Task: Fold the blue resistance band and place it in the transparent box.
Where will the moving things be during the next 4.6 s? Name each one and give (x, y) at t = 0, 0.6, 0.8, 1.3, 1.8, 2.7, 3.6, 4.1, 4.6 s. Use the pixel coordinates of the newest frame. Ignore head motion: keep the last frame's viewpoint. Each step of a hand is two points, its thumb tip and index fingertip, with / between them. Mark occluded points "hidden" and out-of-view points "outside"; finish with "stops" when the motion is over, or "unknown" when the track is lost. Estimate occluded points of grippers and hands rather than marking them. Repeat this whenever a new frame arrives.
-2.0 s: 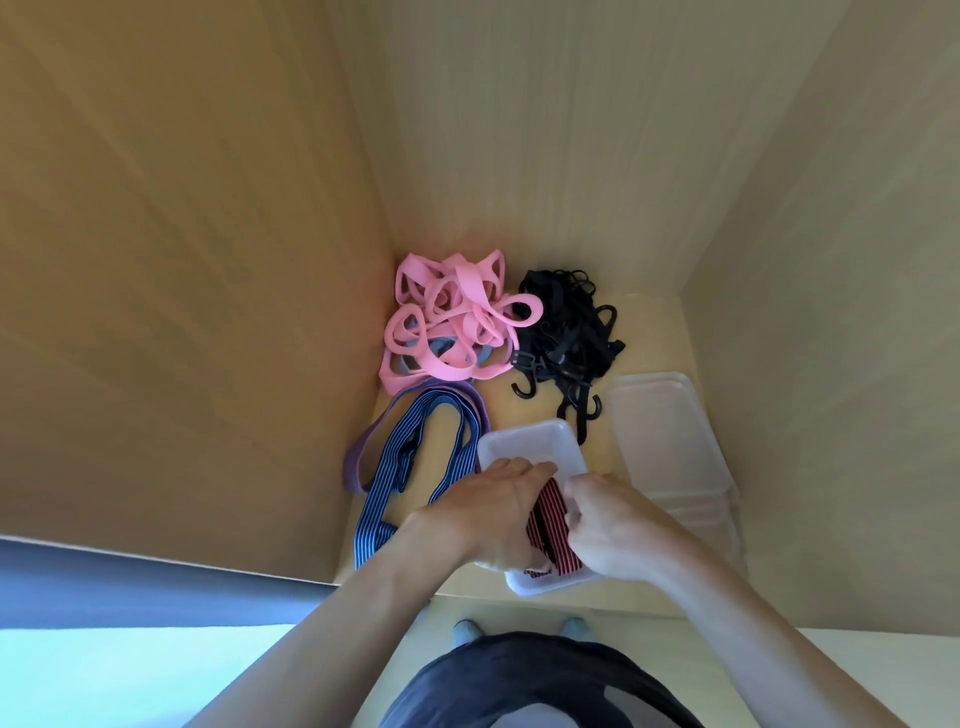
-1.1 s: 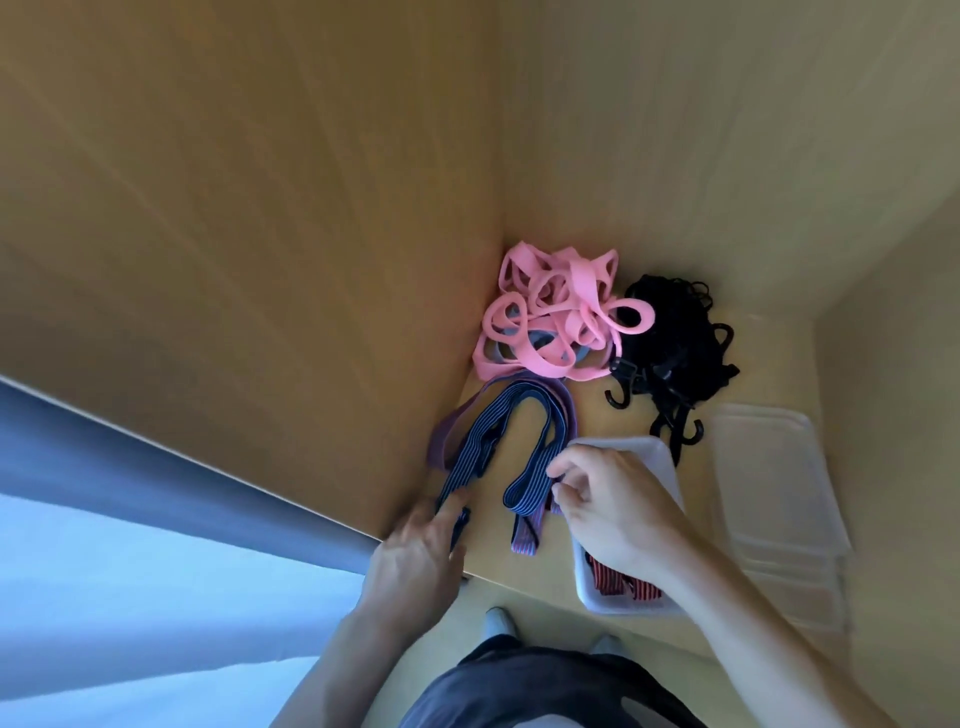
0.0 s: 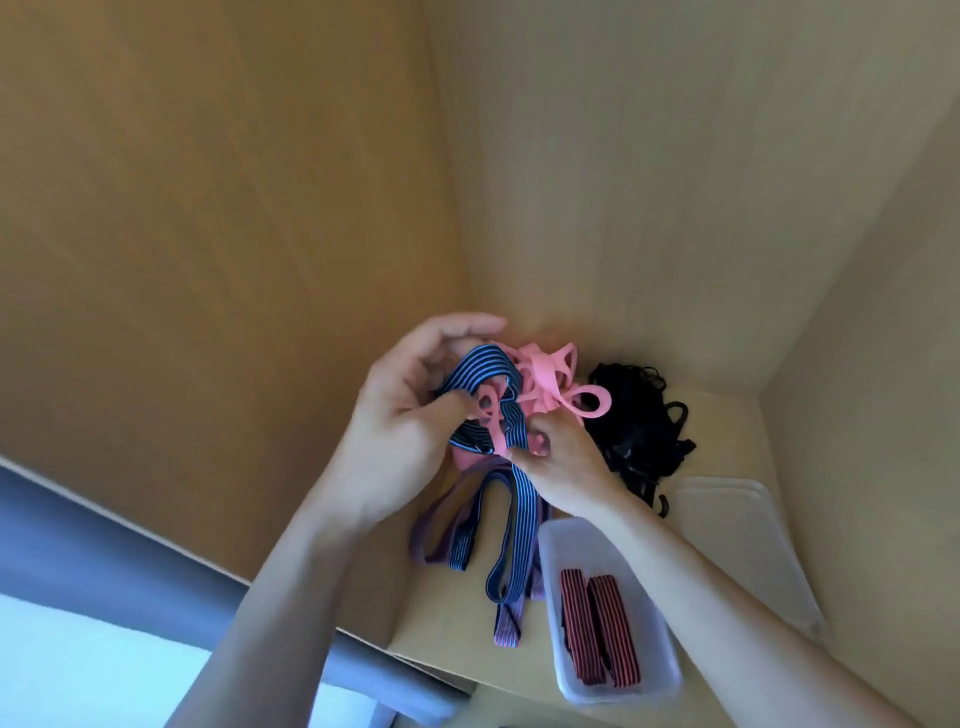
blue striped resistance band: (507, 420) (583, 234) (580, 205) (550, 125) (600, 49) (655, 146) (653, 153) (663, 131) (668, 134)
left hand: (461, 410)/(499, 341) (438, 361)/(464, 332) (458, 360)/(481, 347) (536, 337)/(542, 313) outside/(580, 20) outside outside outside outside
right hand: (506, 446)/(511, 448) (569, 247)/(540, 258) (570, 176)/(548, 168) (612, 5)/outside outside outside outside outside (655, 77)/(667, 50)

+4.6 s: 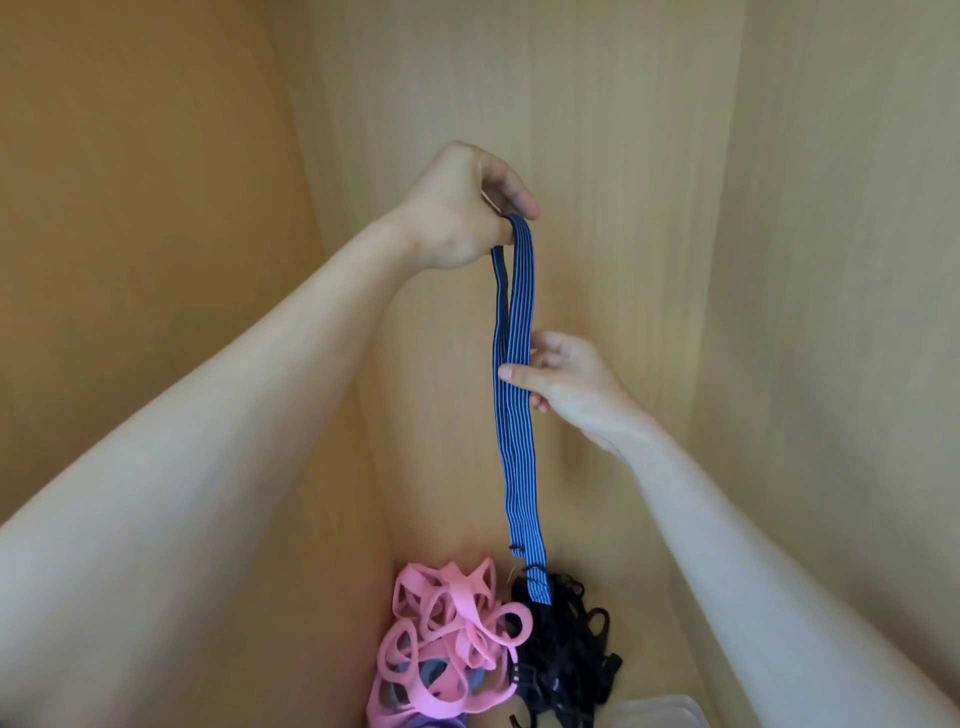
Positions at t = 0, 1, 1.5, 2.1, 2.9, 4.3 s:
blue striped resistance band: (516, 405) (487, 436) (472, 458) (506, 551) (530, 480) (490, 481)
left hand: (500, 231)/(527, 221) (449, 268)/(462, 251) (402, 298)/(411, 287) (410, 480)/(426, 460) (537, 506)/(523, 526) (516, 360)/(536, 401)
right hand: (499, 372)/(505, 353) (490, 521)/(482, 554) (526, 593)/(506, 617) (560, 523)/(542, 542) (535, 442)/(520, 452) (520, 341)/(510, 319)

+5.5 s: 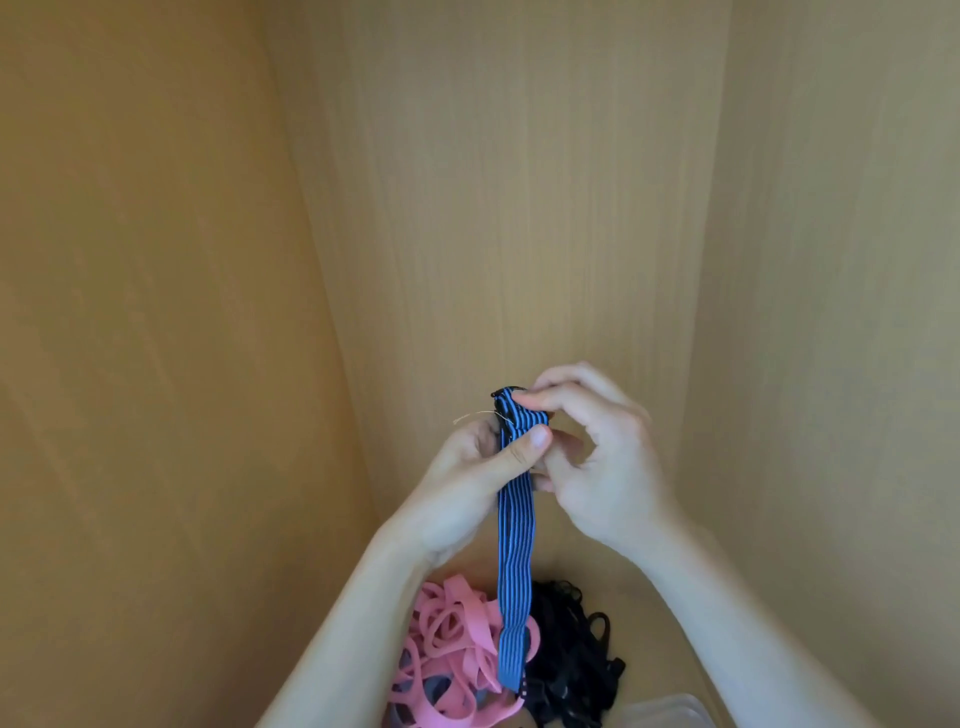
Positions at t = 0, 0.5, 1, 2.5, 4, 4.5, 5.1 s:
blue striped resistance band: (516, 503) (499, 511) (483, 507) (503, 550) (511, 581) (529, 557) (512, 555)
left hand: (552, 429)/(555, 445) (525, 489)/(557, 436) (481, 472)/(524, 457) (445, 432)/(517, 455) (513, 577)/(532, 503) (547, 580)/(551, 546) (509, 510)/(528, 506)
right hand: (554, 430)/(519, 399) (525, 442)/(520, 376) (514, 447)/(492, 427) (495, 512)/(494, 441) (535, 497)/(517, 475) (514, 516)/(522, 483) (514, 554)/(499, 503)

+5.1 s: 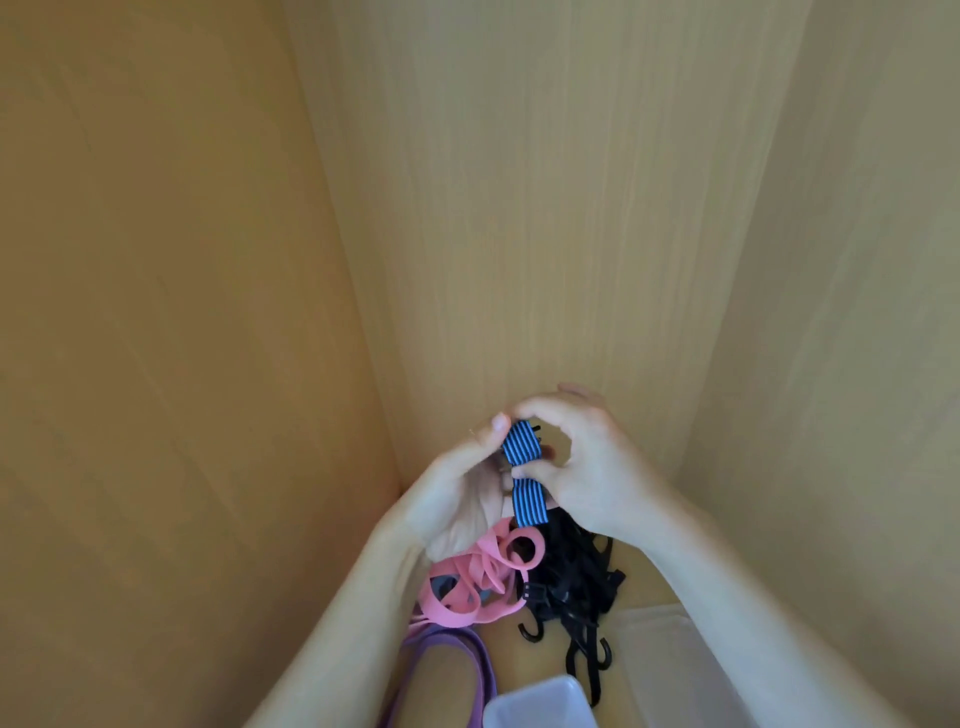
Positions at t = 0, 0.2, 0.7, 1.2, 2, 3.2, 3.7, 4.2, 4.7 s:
blue striped resistance band: (526, 468) (519, 479) (538, 498) (566, 615) outside outside outside outside outside
left hand: (527, 423)/(545, 422) (523, 447)/(528, 424) (550, 518)/(541, 436) (574, 670)/(572, 597) outside outside/(536, 707) outside/(544, 708) outside/(555, 724) outside
right hand: (528, 468)/(516, 415) (495, 461)/(482, 408) (541, 469)/(539, 444) (565, 616)/(565, 562) outside/(607, 704) outside outside outside outside

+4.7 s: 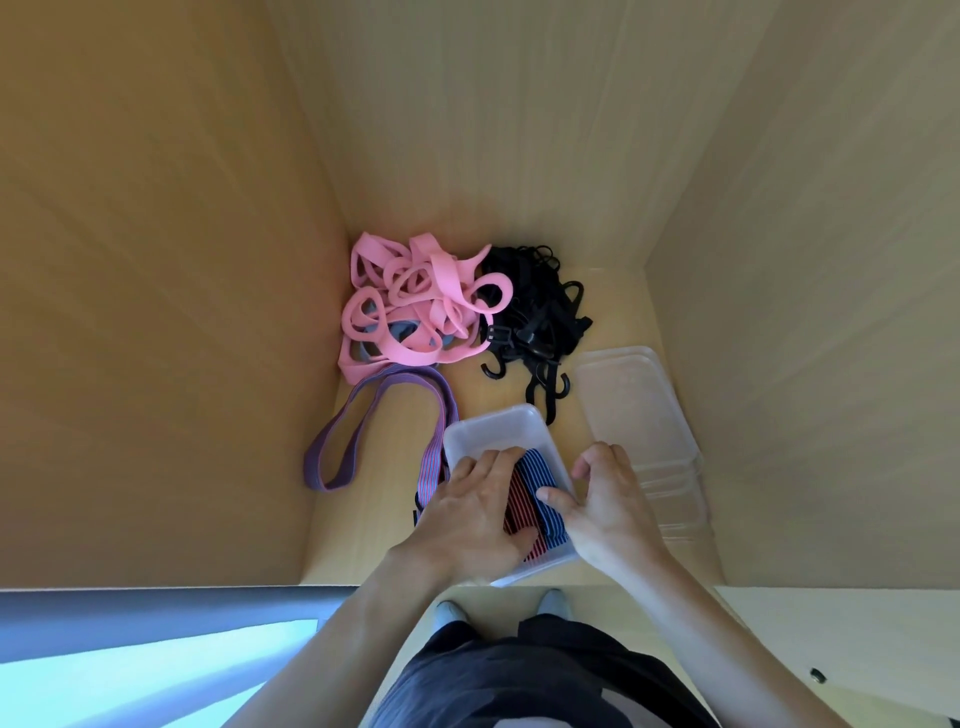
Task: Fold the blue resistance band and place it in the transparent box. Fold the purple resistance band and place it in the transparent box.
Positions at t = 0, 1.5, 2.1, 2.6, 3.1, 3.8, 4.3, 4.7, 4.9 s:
blue striped resistance band: (545, 497) (564, 481) (564, 481) (564, 481) (564, 481) (564, 481) (564, 481) hidden hidden
purple striped resistance band: (390, 417) (426, 413) (395, 418) (412, 395) outside (509, 127) (558, 129) (608, 110) (659, 47)
left hand: (539, 527)/(525, 445) (356, 474)/(349, 421) (343, 402)/(332, 371) (315, 254)/(364, 197) unknown
right hand: (539, 486)/(573, 475) (444, 483)/(439, 487) unknown

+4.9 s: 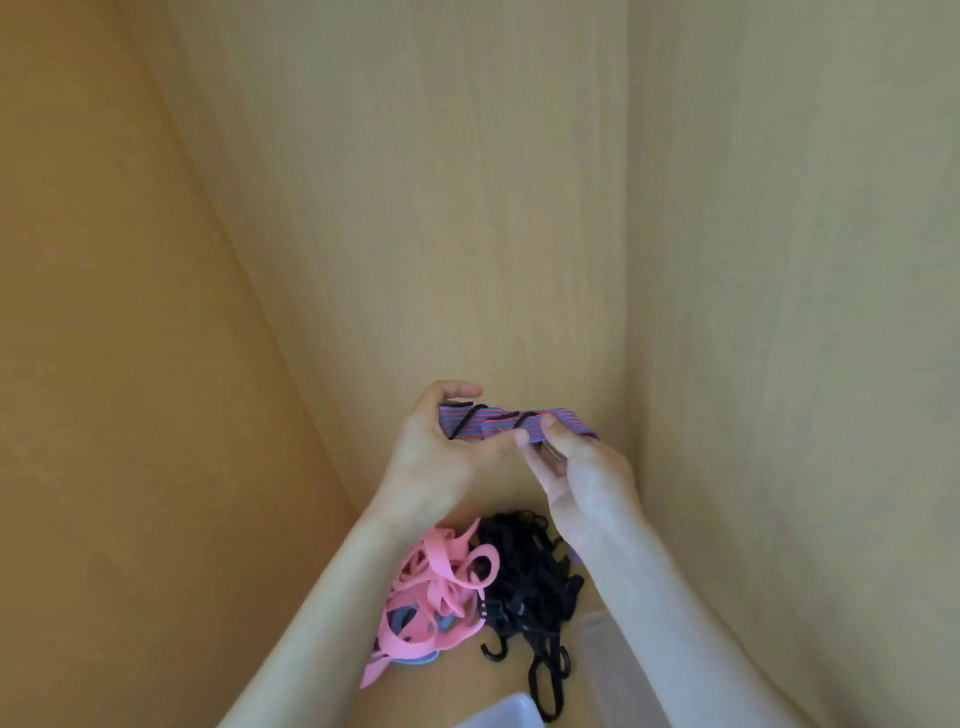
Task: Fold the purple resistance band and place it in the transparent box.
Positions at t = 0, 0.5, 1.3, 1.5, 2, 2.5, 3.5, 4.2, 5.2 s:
purple striped resistance band: (513, 425) (518, 430) (452, 410) (443, 376) (468, 365) (468, 355) (469, 373) (504, 389) (492, 393)
left hand: (518, 441)/(482, 399) (502, 409)/(493, 404) (454, 301)/(436, 293) (444, 257)/(427, 250) (428, 251)/(444, 238) (420, 227)/(432, 219) (436, 242)/(438, 245) (433, 272)/(455, 261) (468, 284)/(454, 289)
right hand: (534, 422)/(542, 418) (500, 429)/(505, 430) (438, 348)/(452, 348) (431, 306)/(438, 313) (454, 271)/(451, 291) (467, 251)/(463, 279) (456, 256)/(450, 283) (466, 254)/(450, 286) (478, 277)/(485, 268)

